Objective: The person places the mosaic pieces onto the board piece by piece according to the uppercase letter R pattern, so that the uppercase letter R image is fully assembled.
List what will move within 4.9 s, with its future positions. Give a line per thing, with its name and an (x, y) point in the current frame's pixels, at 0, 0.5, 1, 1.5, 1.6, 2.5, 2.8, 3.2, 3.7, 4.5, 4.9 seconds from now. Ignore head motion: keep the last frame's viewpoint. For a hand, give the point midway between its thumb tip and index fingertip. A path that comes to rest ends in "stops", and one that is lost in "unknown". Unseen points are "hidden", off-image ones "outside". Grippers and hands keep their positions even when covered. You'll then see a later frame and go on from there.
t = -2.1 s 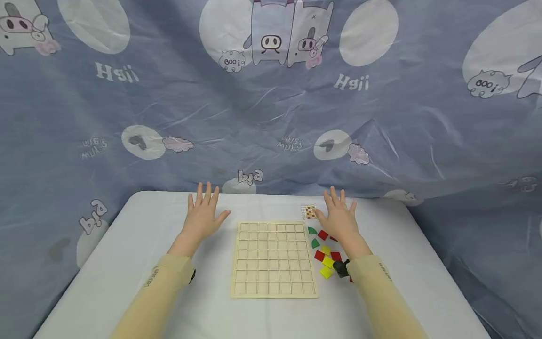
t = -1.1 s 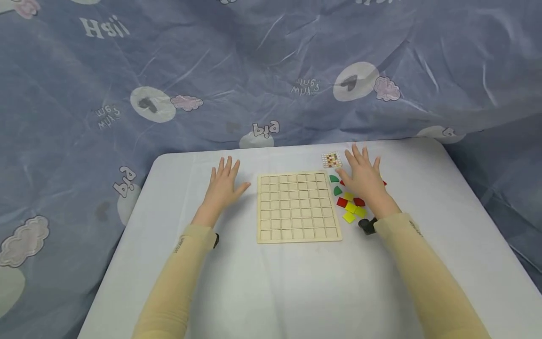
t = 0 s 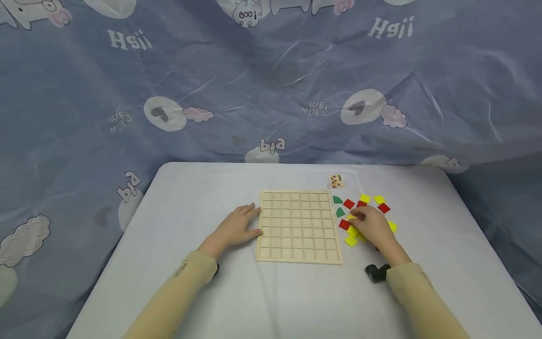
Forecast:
yellow square tile: (351, 218) (352, 219) (343, 210) (297, 201) (293, 201) (286, 205) stops
red square tile: (349, 203) (349, 203) (349, 203) (349, 203) (349, 203) (349, 203) (349, 203) (349, 203) (350, 202) (335, 193) (304, 198)
right hand: (356, 216) (359, 221) (349, 212) (303, 201) (299, 201) (292, 203) (295, 203) (332, 194) (354, 203) (341, 195) (310, 197)

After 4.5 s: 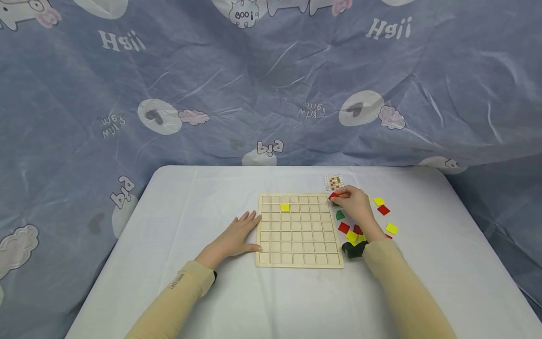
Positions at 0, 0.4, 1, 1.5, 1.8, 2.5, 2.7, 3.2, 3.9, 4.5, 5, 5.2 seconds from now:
red square tile: (334, 196) (303, 201) (296, 207) stops
yellow square tile: (365, 201) (365, 201) (365, 201) (365, 201) (365, 201) (365, 201) (365, 201) (360, 198) (308, 203) (305, 208) stops
right hand: (340, 197) (309, 200) (301, 206) (304, 204) (331, 195) (370, 202) (370, 203) (364, 200) (314, 202) (310, 204) stops

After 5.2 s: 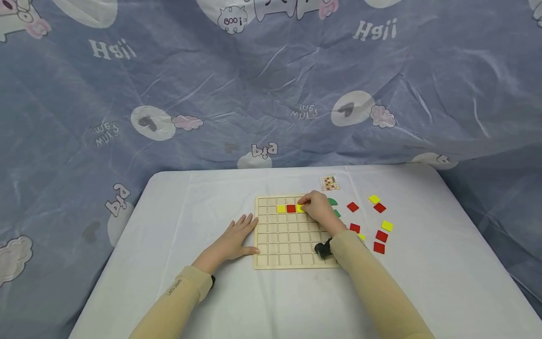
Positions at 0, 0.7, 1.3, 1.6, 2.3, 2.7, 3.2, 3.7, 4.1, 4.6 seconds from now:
green quarter-circle tile: (333, 202) (331, 202) (330, 202) (331, 203) (310, 206) stops
right hand: (306, 206) (339, 198) (336, 202) (337, 203) (317, 201) (314, 205) (314, 206) (319, 204) (353, 201) (356, 207)

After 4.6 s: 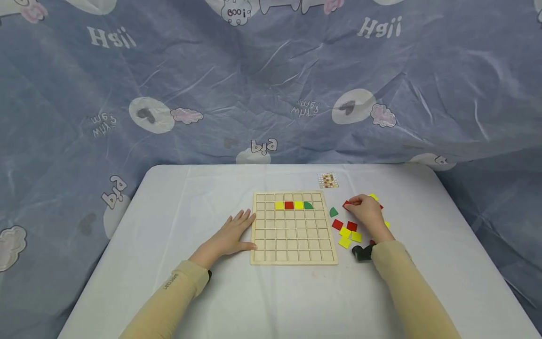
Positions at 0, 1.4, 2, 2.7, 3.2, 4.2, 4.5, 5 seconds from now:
red square tile: (347, 204) (311, 213) stops
green quarter-circle tile: (334, 212) (334, 212) (334, 212) (334, 212) (333, 212) (329, 207) (322, 212) (313, 220)
right hand: (354, 205) (317, 211) (316, 213) (342, 204) (338, 211) (332, 210) (325, 215) (320, 218)

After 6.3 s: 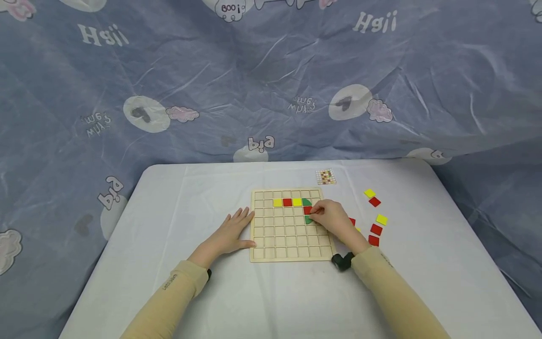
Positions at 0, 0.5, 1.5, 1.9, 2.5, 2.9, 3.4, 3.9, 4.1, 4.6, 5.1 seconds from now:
yellow square tile: (354, 233) (354, 233) (353, 230) (322, 217) (300, 219) stops
red square tile: (352, 221) (352, 221) (352, 221) (352, 221) (352, 221) (352, 221) (350, 222) (348, 223) (350, 220) (350, 222) (333, 211)
right hand: (317, 216) (352, 214) (359, 234) (330, 217) (307, 218) (305, 219) (329, 208) (353, 219) (354, 221) (353, 222) (338, 213)

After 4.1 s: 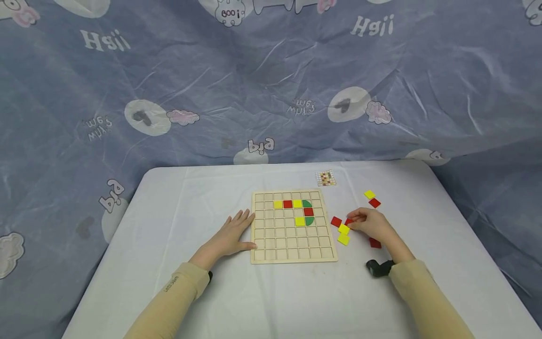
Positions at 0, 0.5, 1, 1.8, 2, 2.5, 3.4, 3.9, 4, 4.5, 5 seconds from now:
red square tile: (350, 221) (350, 223) (333, 212) (291, 223) stops
yellow square tile: (344, 229) (344, 229) (344, 229) (344, 229) (344, 229) (344, 229) (343, 228) (343, 228) (343, 228) (321, 220) (285, 219)
right hand: (354, 222) (353, 223) (338, 214) (296, 221) (295, 221) (294, 221) (348, 227) (348, 231) (348, 231) (329, 220) (290, 219)

